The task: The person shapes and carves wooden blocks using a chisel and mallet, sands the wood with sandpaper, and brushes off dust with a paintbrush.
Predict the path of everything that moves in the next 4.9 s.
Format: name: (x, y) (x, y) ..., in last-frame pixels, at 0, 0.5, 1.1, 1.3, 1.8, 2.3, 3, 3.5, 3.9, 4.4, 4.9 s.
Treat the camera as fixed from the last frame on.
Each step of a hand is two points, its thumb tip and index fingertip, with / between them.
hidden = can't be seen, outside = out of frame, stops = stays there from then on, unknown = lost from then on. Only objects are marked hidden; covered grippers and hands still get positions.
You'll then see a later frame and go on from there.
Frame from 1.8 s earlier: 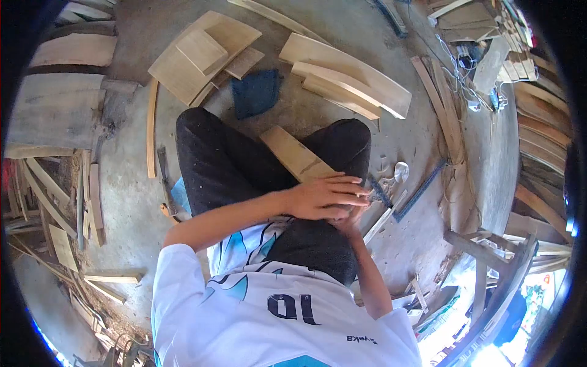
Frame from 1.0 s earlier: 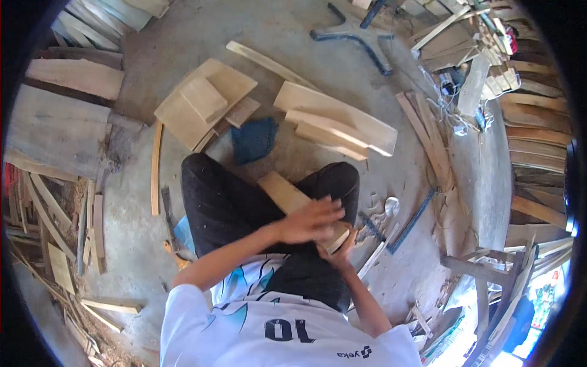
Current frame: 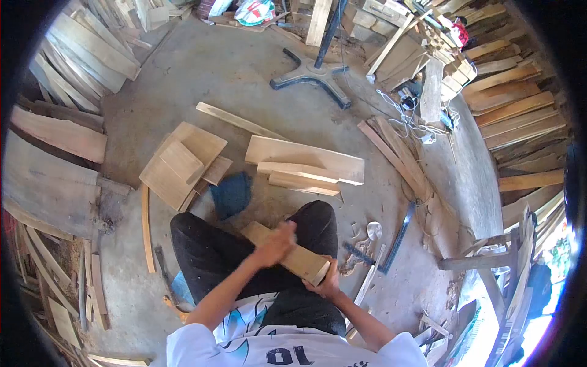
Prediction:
rectangular wooden block: (288, 254) (287, 254) (285, 254) (284, 253) (286, 254) (288, 254) (284, 252) (286, 253) (275, 253) (270, 253) (270, 250)
round sandpaper disc: hidden (269, 231) (270, 231) (270, 231) (270, 230) hidden hidden (290, 237) (293, 262) (289, 262) (294, 271)
orange-handled paintbrush: (174, 308) (174, 308) (174, 308) (174, 308) (174, 308) (174, 308) (174, 308) (174, 308) (174, 308) (174, 308) (189, 317)
left hand: (290, 242)/(289, 227) (277, 237)/(275, 222) (299, 260)/(308, 244) (295, 252)/(301, 234) (280, 237)/(283, 223) (279, 232)/(279, 222) (298, 253)/(302, 238) (294, 249)/(302, 237) (294, 258)/(294, 232) (182, 266)/(183, 260) (187, 313)/(185, 318)
right hand: (300, 280)/(322, 257) (301, 281)/(322, 257) (301, 279)/(322, 256) (301, 282)/(322, 259) (299, 280)/(320, 256) (298, 281)/(321, 256) (298, 281)/(321, 257) (299, 280)/(320, 255) (317, 266)/(332, 244) (288, 262)/(293, 256) (293, 268)/(300, 264)

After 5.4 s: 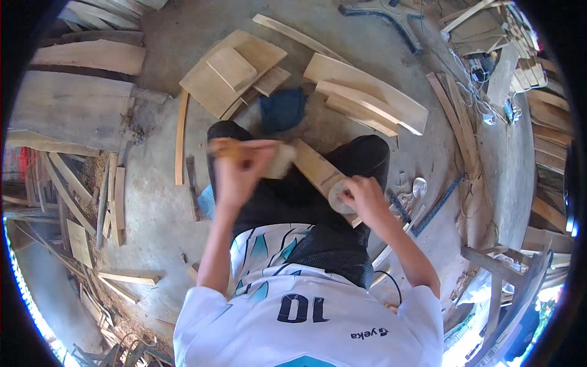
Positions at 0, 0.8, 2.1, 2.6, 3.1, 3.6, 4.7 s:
round sandpaper disc: (344, 196) (348, 212) (353, 211) (344, 205) (316, 161) hidden (310, 154)
orange-handled paintbrush: (257, 156) (315, 154) (286, 134) (283, 142) (309, 171) (330, 163) (335, 169)
left hand: (261, 156)/(264, 149) (317, 145)/(312, 154) (298, 132)/(289, 142) (293, 139)/(288, 145) (310, 159)/(314, 165) (329, 168)/(330, 166) (309, 159)/(310, 151)
right hand: (339, 197)/(349, 192) (343, 213)/(352, 205) (347, 211)/(354, 203) (337, 203)/(346, 197) (323, 157)/(324, 158) (338, 178)/(348, 169) (343, 178)/(349, 172)

